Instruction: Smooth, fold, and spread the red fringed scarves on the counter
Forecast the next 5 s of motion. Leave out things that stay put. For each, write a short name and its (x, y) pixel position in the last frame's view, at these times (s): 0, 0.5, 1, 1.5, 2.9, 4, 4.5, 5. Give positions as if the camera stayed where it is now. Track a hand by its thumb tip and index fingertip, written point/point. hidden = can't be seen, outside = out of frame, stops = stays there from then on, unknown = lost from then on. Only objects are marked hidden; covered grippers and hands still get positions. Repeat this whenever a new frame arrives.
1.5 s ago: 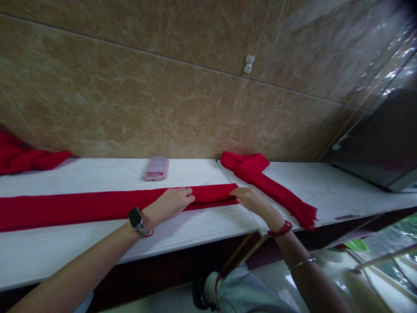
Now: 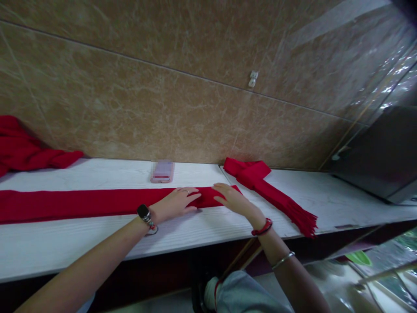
red fringed scarf: (117, 202) (118, 202) (121, 200) (119, 200) (114, 202) (89, 208) (91, 209) (93, 217)
left hand: (197, 209)/(202, 199) (203, 207)/(205, 202) (211, 201)/(212, 203) (207, 207)/(216, 210) (135, 224)/(143, 204) (42, 228)/(58, 210) outside outside
right hand: (216, 197)/(212, 190) (227, 202)/(223, 202) (228, 199)/(224, 202) (237, 204)/(232, 207) (206, 199)/(204, 190) (64, 227)/(62, 212) (72, 231)/(64, 219) (100, 235)/(88, 224)

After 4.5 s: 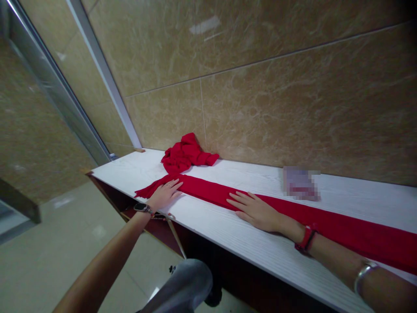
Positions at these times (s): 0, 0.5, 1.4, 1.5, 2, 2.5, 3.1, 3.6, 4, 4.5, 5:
red fringed scarf: (238, 199) (241, 207) (244, 206) (244, 206) (245, 206) (238, 202) (247, 204) (261, 206) (259, 204) (263, 204) (266, 205)
left hand: (181, 192)/(182, 183) (174, 184)/(174, 179) (188, 197)/(192, 187) (178, 192)/(181, 184) (200, 194)/(203, 186) (188, 183)/(190, 177) (216, 197)/(219, 188) (248, 204)/(250, 192) (244, 198)/(246, 190) (356, 233)/(342, 208) outside/(407, 247)
right hand: (235, 214)/(226, 202) (258, 230)/(244, 213) stops

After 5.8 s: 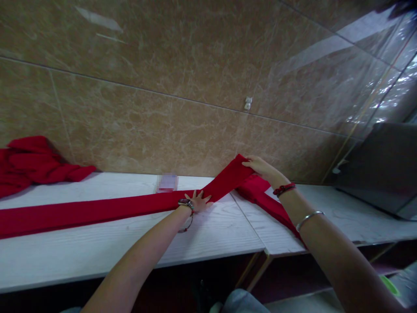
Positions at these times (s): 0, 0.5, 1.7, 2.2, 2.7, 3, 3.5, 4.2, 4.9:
red fringed scarf: (129, 207) (123, 208) (121, 209) (116, 210) (116, 210) (114, 209) (116, 210) (120, 209) (126, 208)
left hand: (214, 203)/(211, 196) (184, 207)/(188, 199) (179, 210)/(180, 210) (145, 226)/(159, 214) (146, 222)/(158, 207) (138, 226)/(152, 209) (155, 230)/(165, 204) (171, 229)/(171, 211) (192, 191)/(189, 194)
right hand: (241, 165)/(238, 164) (189, 217)/(184, 212) (201, 198)/(199, 196) (189, 199)/(188, 190) (184, 196)/(181, 197) (182, 194)/(186, 200) (182, 192)/(181, 190) (183, 195)/(181, 185) (203, 204)/(196, 202)

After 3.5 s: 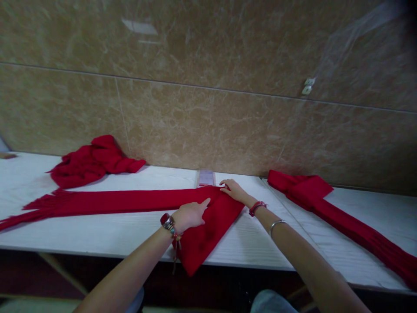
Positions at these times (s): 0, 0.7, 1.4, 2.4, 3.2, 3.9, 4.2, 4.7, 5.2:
left hand: (204, 224)/(209, 199) (219, 225)/(215, 207) (235, 188)/(231, 190) (230, 187)/(228, 175) unknown
right hand: (222, 188)/(220, 185) (224, 191)/(221, 181) (247, 203)/(238, 200) (241, 195)/(244, 187) (245, 197)/(240, 191) (231, 201)/(226, 191) (225, 196)/(221, 193) (227, 194)/(229, 194) (212, 209)/(207, 197)

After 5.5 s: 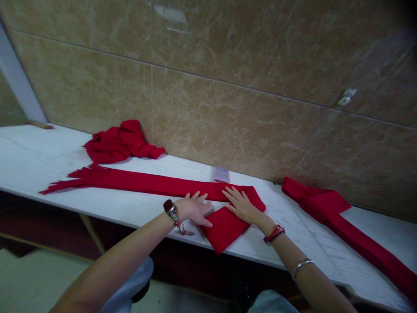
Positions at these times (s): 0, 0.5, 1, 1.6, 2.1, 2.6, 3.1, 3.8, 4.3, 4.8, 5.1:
red fringed scarf: (186, 189) (183, 188) (178, 188) (180, 188) stops
left hand: (212, 228)/(214, 207) (165, 200)/(161, 183) (136, 184)/(130, 177) (137, 193)/(145, 182) (117, 184)/(132, 182) (88, 191)/(119, 184) (93, 192)/(115, 181) (94, 191)/(120, 181) (95, 193)/(118, 181) (89, 174)/(92, 171) (102, 178)/(108, 172)
right hand: (226, 205)/(222, 191) (206, 209)/(203, 195) (163, 192)/(162, 179) (159, 194)/(153, 190) (161, 194)/(156, 195) (161, 195)/(154, 194) (157, 197)/(150, 193) (163, 195)/(150, 193) (156, 200)/(147, 193) stops

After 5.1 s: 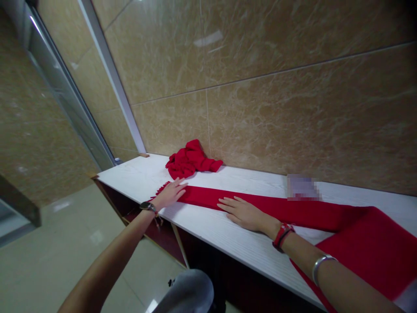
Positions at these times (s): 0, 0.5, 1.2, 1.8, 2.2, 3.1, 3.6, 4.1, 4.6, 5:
red fringed scarf: (251, 203) (253, 201) (266, 205) (316, 226) (319, 230) (328, 235) (324, 236) (326, 233) (321, 229) (322, 227)
left hand: (181, 190)/(184, 185) (195, 193)/(196, 185) (203, 177)/(205, 174) (307, 195)/(310, 188) (307, 207)/(317, 210) (338, 207)/(336, 210) (331, 226)/(316, 226) (310, 217)/(306, 217) (309, 217)/(311, 217) (302, 208)/(302, 209)
right hand: (227, 216)/(217, 206) (245, 217)/(234, 208) (333, 249)/(317, 245) (345, 244)/(338, 244) (346, 246)/(338, 246) (351, 224)/(343, 224) (321, 211)/(324, 209) (379, 256)/(361, 245) (363, 245)/(332, 234) (391, 236)/(361, 230)

